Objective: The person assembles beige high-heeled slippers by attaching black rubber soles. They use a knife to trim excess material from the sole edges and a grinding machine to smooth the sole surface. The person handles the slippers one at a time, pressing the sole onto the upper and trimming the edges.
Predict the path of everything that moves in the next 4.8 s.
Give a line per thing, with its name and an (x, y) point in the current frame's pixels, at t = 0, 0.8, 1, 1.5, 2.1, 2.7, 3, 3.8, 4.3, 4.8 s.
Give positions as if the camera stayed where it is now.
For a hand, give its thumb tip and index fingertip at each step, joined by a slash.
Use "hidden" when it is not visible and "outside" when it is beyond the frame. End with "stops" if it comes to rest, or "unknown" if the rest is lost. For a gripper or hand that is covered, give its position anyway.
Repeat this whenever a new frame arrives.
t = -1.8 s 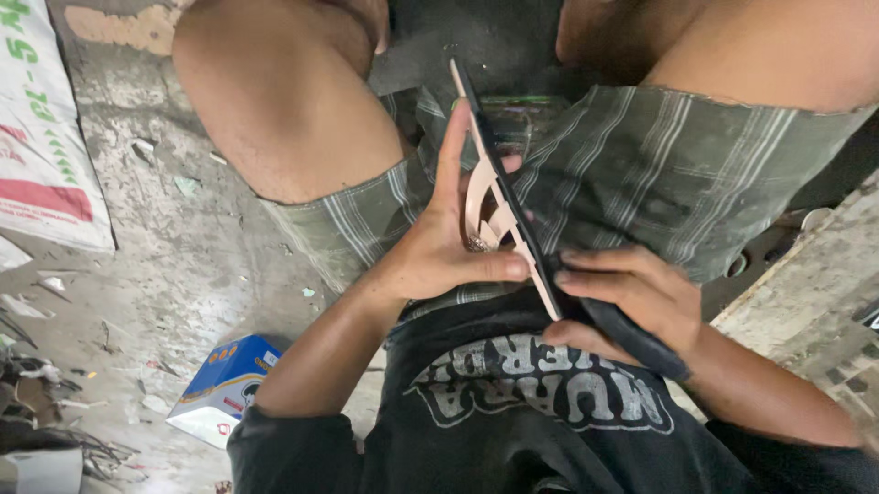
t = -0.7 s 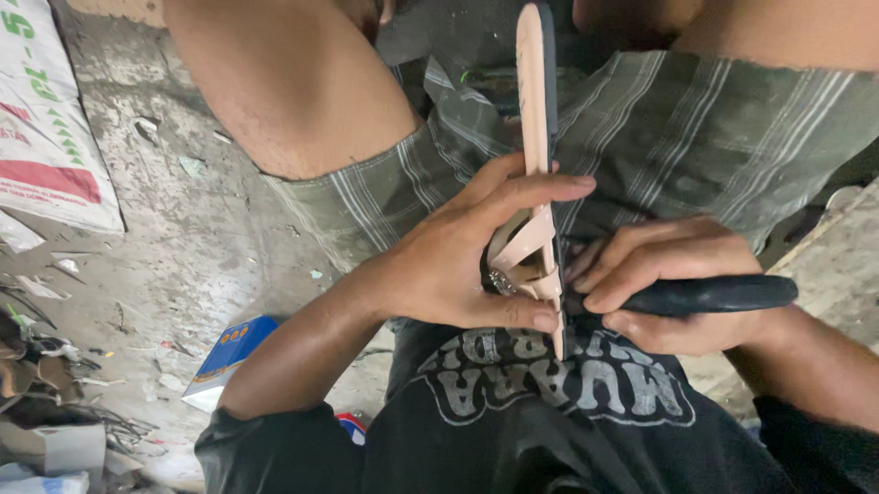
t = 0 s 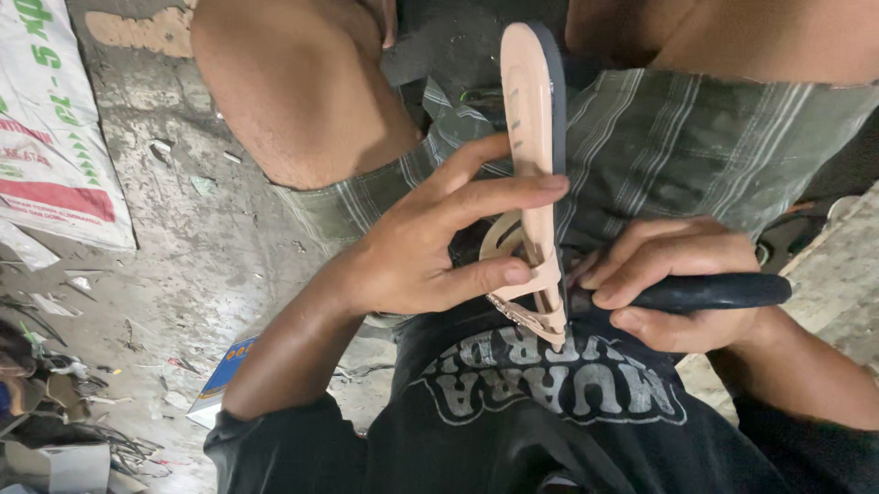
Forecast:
beige slipper with crossed straps: (533, 199) (532, 209) (534, 216) (535, 220) (549, 220) (505, 92) (653, 85) outside (687, 7) outside
black-handled hammer: (687, 292) (684, 300) (677, 288) (678, 290) (712, 266) hidden hidden (665, 245) stops
left hand: (522, 270)/(538, 191) (528, 284)/(553, 171) (523, 282)/(550, 185) (531, 286)/(544, 185) (545, 283)/(565, 194) (582, 112)/outside (743, 245)/outside outside outside outside
right hand: (613, 317)/(610, 298) (601, 320)/(598, 303) (590, 312)/(587, 294) (586, 305)/(588, 289) (607, 301)/(592, 277) (624, 284)/(633, 221) (716, 238)/(762, 186) (679, 58)/(695, 43) (680, 101)/(692, 84) (651, 62)/(679, 30)

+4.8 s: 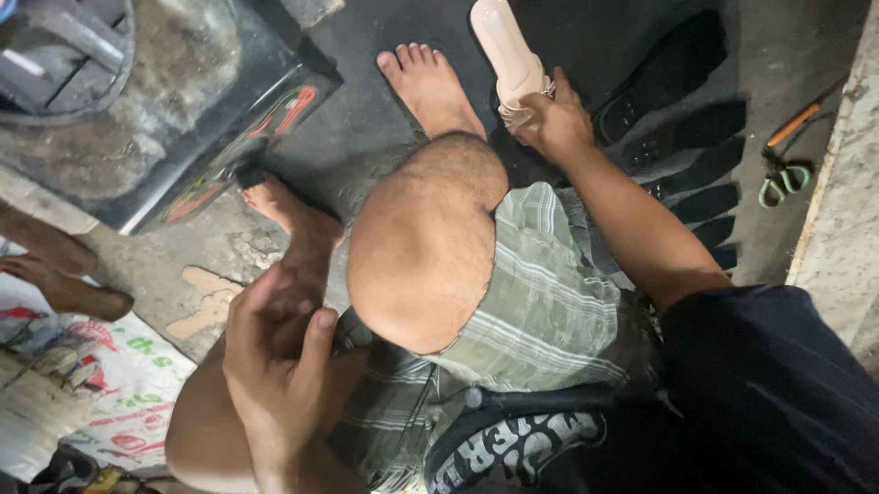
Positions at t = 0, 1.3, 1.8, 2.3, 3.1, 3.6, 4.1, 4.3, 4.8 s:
beige slipper with crossed straps: (514, 66) outside outside stops
stack of black rubber soles: (665, 75) (665, 75) (665, 75) (665, 78) outside (664, 52) (651, 73) (643, 59) outside
left hand: (327, 313)/(280, 269) (351, 319)/(299, 268) (338, 336)/(291, 286) (346, 312)/(300, 262) (285, 317)/(166, 274) (188, 332)/(108, 300) (212, 300)/(147, 264) (211, 278)/(140, 239) (163, 249)/outside
right hand: (514, 132)/(519, 97) outside (450, 61)/(449, 25) (587, 81)/(665, 109) (597, 87)/outside (589, 85)/(614, 62) (596, 73)/(578, 81) (563, 59)/(589, 81) (660, 103)/(674, 27)

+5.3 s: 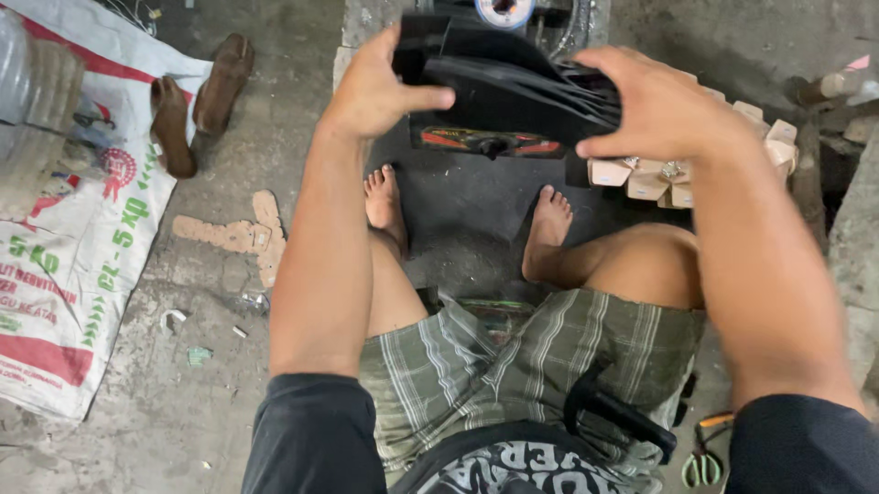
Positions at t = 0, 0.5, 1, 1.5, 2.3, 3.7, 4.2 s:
stack of black rubber soles: (505, 85) (480, 102) (491, 125) (512, 111) (500, 106) stops
left hand: (448, 105)/(432, 26) (441, 123)/(411, 65) (453, 107)/(409, 64) (486, 170)/(442, 67) (459, 149)/(456, 64) (471, 78)/(472, 46) (447, 35)/outside
right hand: (585, 154)/(577, 65) (544, 138)/(529, 49) (555, 155)/(533, 78) (548, 115)/(552, 73) (543, 133)/(541, 75) (560, 111)/(575, 92) (573, 46)/(602, 3)

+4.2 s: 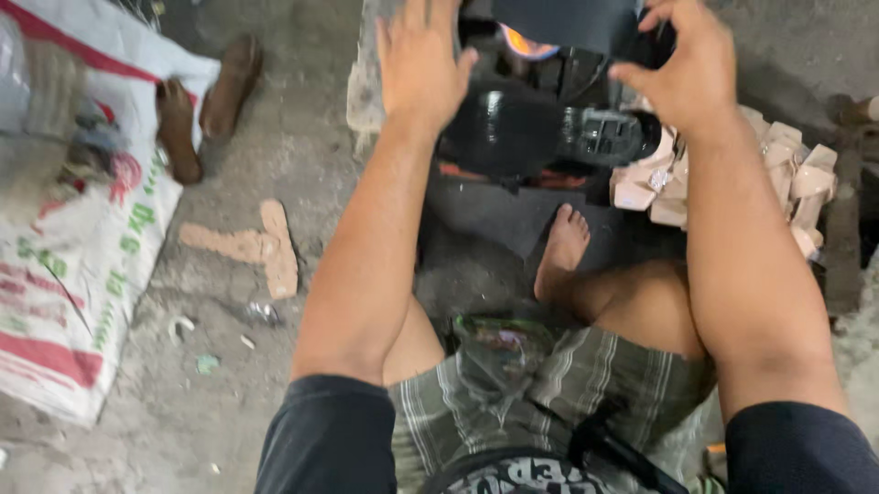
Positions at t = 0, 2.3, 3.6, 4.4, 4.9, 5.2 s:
single black rubber sole: (563, 23) (634, 369) (634, 369) (634, 369) (634, 369) (664, 376)
beige slipper with jeweled buckle: hidden hidden hidden (600, 37) (614, 322) (593, 410)
left hand: (472, 55)/outside (597, 361)/(602, 292) (613, 218)/(584, 178) (594, 211)/(563, 149) (612, 268)/(619, 204) (601, 364)/(610, 303)
right hand: (608, 73)/(646, 30) outside unknown

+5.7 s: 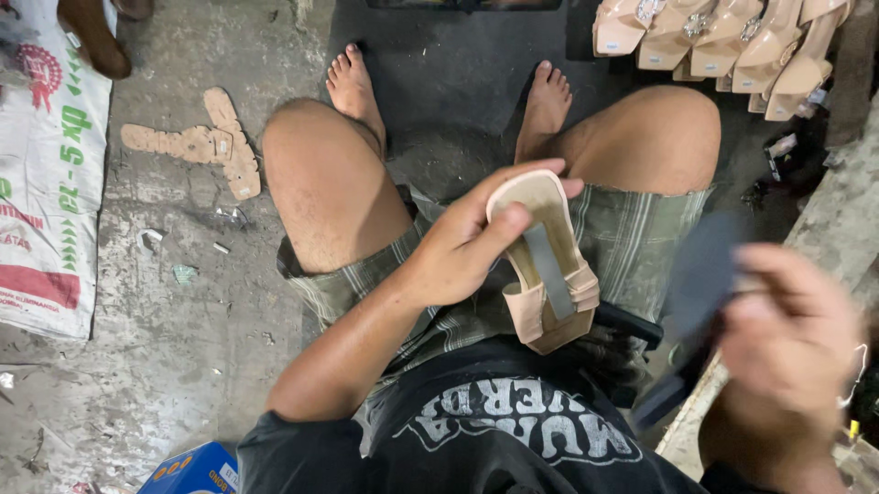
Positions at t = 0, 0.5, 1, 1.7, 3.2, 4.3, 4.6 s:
single black rubber sole: (694, 313) (562, 304) (570, 311) (629, 232) (585, 274) (563, 256) (528, 223)
beige slipper with jeweled buckle: (543, 263) (518, 302) (525, 312) (618, 188) (567, 230) (565, 179) (519, 251)
left hand: (518, 208)/(555, 161) (462, 244)/(562, 181) (549, 256)/(564, 189) (486, 256)/(474, 190) (566, 256)/(560, 235) (530, 201)/(520, 176) (455, 197)/(441, 173)
right hand: (730, 300)/(723, 273) (589, 269)/(597, 236) (589, 275)/(595, 239) (708, 243)/(723, 224) (614, 229)/(639, 209) (634, 252)/(671, 183) (591, 268)/(606, 241)

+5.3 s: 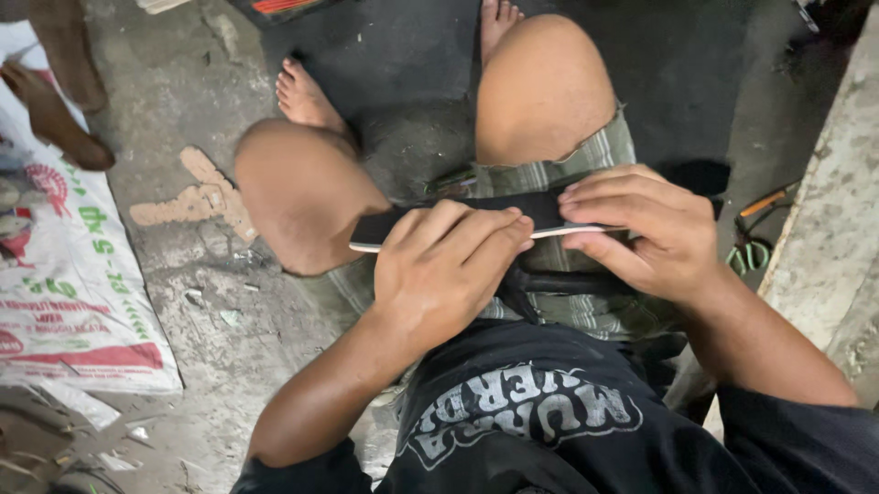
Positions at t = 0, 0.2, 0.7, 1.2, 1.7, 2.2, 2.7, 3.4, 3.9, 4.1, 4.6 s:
single black rubber sole: (508, 215) (516, 217) (527, 212) (547, 201) (625, 212) (560, 196) (533, 185) (512, 170) (524, 166) (488, 104) hidden
beige slipper with jeweled buckle: (538, 235) (542, 237) (534, 233) (541, 215) (710, 187) (647, 162) (647, 120) (504, 236) (509, 227) (498, 121) (538, 98)
left hand: (525, 245)/(528, 225) (524, 244)/(526, 227) (517, 240)/(512, 224) (500, 223)/(495, 205) (623, 404)/(606, 334) (499, 348)/(480, 294) (507, 296)/(467, 256) (491, 258)/(474, 236) (488, 273)/(464, 227) (395, 219)/(387, 181) (507, 252)/(499, 235)
right hand: (561, 237)/(572, 209) (572, 249)/(580, 219) (614, 234)/(613, 210) (636, 214)/(613, 194) (670, 396)/(663, 335) (579, 344)/(553, 281) (510, 317)/(483, 267) (512, 240)/(502, 210) (518, 222)/(517, 204) (529, 257)/(563, 210) (586, 169)/(555, 173)

